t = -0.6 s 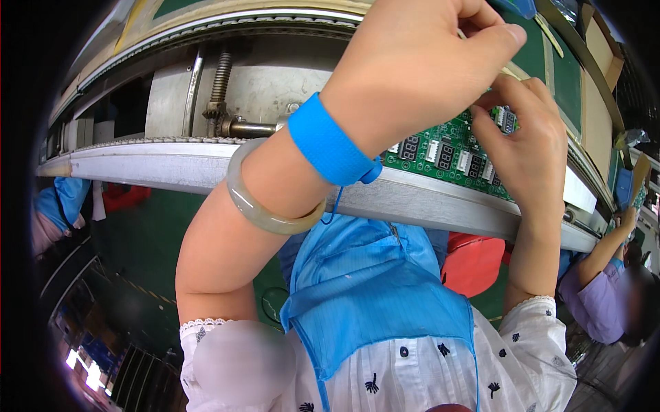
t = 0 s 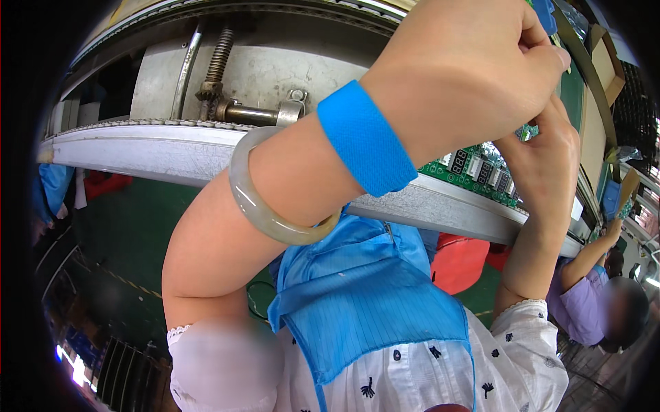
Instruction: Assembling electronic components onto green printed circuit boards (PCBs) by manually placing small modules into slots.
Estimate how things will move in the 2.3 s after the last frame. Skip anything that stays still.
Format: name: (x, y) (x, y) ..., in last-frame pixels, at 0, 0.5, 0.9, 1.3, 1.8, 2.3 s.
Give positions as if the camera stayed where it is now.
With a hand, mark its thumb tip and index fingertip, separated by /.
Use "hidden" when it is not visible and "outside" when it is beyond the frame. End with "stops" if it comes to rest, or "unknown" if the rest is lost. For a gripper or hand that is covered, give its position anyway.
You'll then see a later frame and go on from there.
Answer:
left hand: (561, 47)/(538, 70) (567, 44)/(544, 61) outside outside outside outside
right hand: (502, 116)/(497, 82) (502, 113)/(500, 84) (546, 16)/(544, 6) (523, 2)/outside outside (568, 46)/(560, 36)

